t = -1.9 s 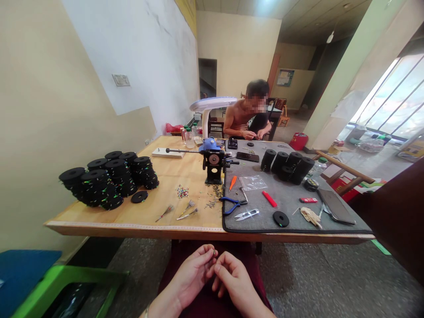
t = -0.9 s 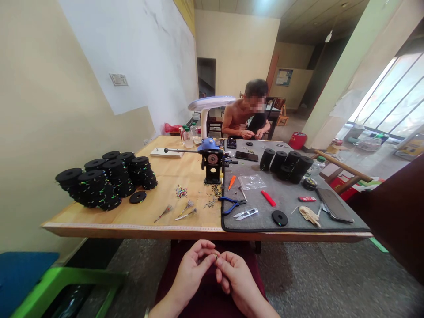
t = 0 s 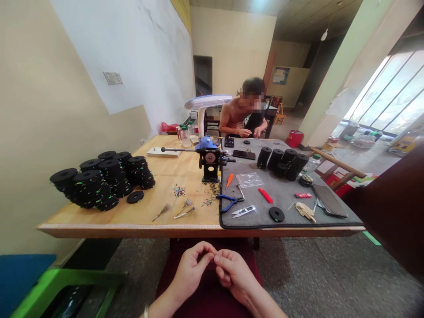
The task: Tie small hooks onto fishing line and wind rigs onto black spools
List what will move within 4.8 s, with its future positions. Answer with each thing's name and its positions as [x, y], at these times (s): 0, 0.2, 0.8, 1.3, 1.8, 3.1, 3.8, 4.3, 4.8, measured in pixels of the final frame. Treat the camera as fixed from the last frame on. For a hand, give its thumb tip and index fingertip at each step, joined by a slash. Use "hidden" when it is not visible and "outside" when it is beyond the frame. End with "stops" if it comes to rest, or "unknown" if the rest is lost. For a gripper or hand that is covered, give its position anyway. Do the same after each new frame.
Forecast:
white-stemmed bundle of wire-threaded line stoppers: [185, 213] [185, 213] [185, 213] [185, 213] [185, 213] [184, 213] [203, 244] [207, 257] [209, 258]
left hand: [216, 253]/[216, 257] [214, 247]/[213, 253] [211, 244]/[206, 245] [203, 231]/[198, 230] [222, 227]/[216, 229] [186, 217]/[187, 210] [205, 241]/[201, 243] [213, 253]/[206, 259] [214, 252]/[207, 259]
right hand: [214, 255]/[217, 261] [214, 256]/[217, 262] [215, 259]/[214, 265] [224, 251]/[223, 257] [234, 247]/[227, 245] [217, 239]/[222, 246] [218, 243]/[221, 250] [211, 248]/[217, 255] [211, 248]/[217, 254]

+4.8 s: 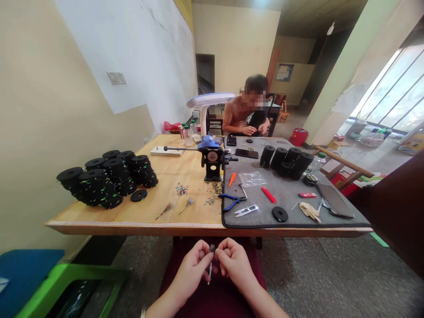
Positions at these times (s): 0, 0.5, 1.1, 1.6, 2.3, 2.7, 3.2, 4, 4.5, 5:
white-stemmed bundle of wire-threaded line stoppers: [211, 257] [205, 254] [200, 252] [202, 254] [206, 258] [204, 256] [202, 252] [194, 249] [201, 248] [203, 252]
left hand: [216, 252]/[210, 258] [216, 252]/[212, 258] [211, 249]/[208, 254] [209, 251]/[210, 254] [212, 256]/[214, 259] [213, 255]/[213, 261] [213, 249]/[213, 252] [202, 243]/[205, 243] [215, 244]/[212, 251] [216, 248]/[214, 256]
right hand: [214, 247]/[220, 253] [215, 248]/[219, 254] [212, 256]/[216, 263] [212, 256]/[217, 263] [216, 248]/[219, 254] [218, 247]/[222, 253] [212, 259]/[218, 261] [222, 253]/[225, 254] [217, 255]/[222, 258] [211, 252]/[217, 256]

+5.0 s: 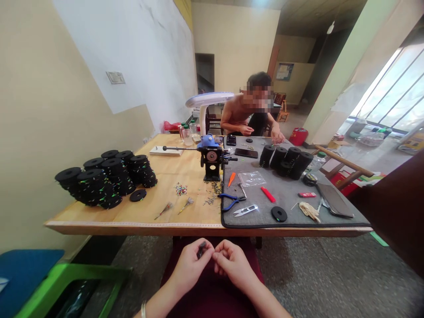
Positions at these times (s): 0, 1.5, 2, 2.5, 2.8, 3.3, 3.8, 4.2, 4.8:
white-stemmed bundle of wire-threaded line stoppers: [201, 252] [212, 258] [212, 258] [212, 257] [211, 255] [207, 251] [205, 247] stops
left hand: [215, 248]/[213, 256] [222, 255]/[214, 260] [221, 254]/[213, 259] [221, 254]/[211, 260] [218, 253]/[215, 254] [215, 246]/[212, 252] [212, 247]/[212, 250] stops

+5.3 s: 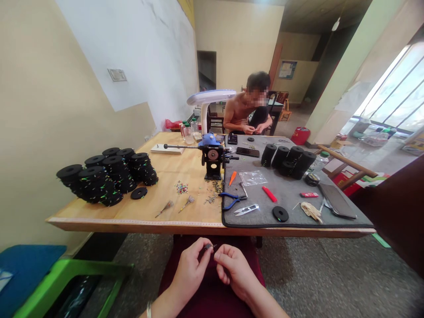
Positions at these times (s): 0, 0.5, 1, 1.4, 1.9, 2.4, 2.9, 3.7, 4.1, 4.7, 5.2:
white-stemmed bundle of wire-threaded line stoppers: [207, 248] [209, 251] [206, 250] [204, 253] [202, 249] [195, 240] [199, 249] [205, 228] [202, 222] [204, 208] [201, 209]
left hand: [211, 247]/[212, 251] [213, 251]/[215, 255] [215, 249]/[213, 251] [214, 257]/[212, 259] [216, 249]/[214, 254] [206, 238]/[205, 240] [214, 245]/[215, 247] [218, 229]/[214, 236] [215, 225]/[211, 231] [204, 213]/[208, 201] [163, 203]/[165, 199]
right hand: [214, 252]/[218, 259] [216, 246]/[218, 250] [221, 241]/[225, 251] [219, 245]/[224, 254] [215, 251]/[219, 256] [220, 262]/[221, 264] [216, 250]/[220, 256] [212, 234]/[215, 234] [216, 232]/[222, 236] [224, 234]/[228, 240] [216, 245]/[219, 249]

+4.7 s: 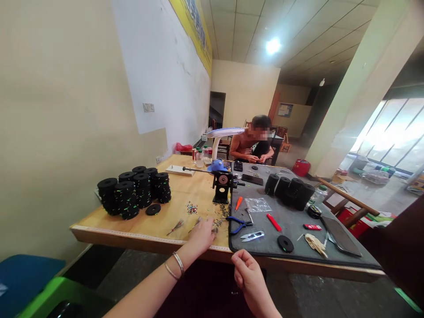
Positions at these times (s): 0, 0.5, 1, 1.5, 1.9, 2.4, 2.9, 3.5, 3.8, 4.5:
yellow-stemmed bundle of wire-threaded line stoppers: [197, 222] [197, 222] [197, 216] [213, 276] [216, 277] [213, 276] [208, 270] stops
left hand: [213, 235]/[217, 224] [177, 221]/[179, 217] [195, 221]/[200, 215] [219, 283]/[217, 283] [222, 284]/[221, 284] [222, 279]/[220, 282] [217, 272]/[213, 276] [217, 274]/[214, 278] stops
right hand: [234, 254]/[236, 263] [226, 265]/[227, 273] [228, 266]/[230, 277] [220, 269]/[224, 278] [222, 269]/[224, 278] [220, 269]/[224, 280] [217, 277]/[220, 289] [217, 278]/[221, 289] [218, 276]/[221, 286] [217, 280]/[220, 290]

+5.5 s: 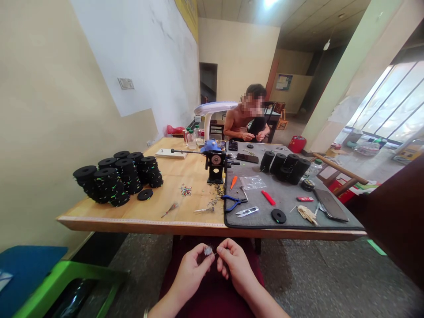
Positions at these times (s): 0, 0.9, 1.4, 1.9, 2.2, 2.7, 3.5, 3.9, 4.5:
yellow-stemmed bundle of wire-threaded line stoppers: [207, 252] [201, 253] [198, 239] [201, 231] [191, 214] stops
left hand: [216, 254]/[213, 260] [215, 257]/[208, 261] [211, 242]/[207, 243] [218, 233]/[212, 239] [199, 219]/[197, 218] [217, 229]/[216, 227] [228, 244]/[224, 253] unknown
right hand: [217, 245]/[220, 252] [221, 262]/[218, 267] [229, 253]/[228, 265] [221, 245]/[225, 250] [225, 239]/[230, 246] [228, 236]/[228, 244] [261, 235]/[258, 239] [278, 223]/[274, 221] [254, 221]/[251, 222]

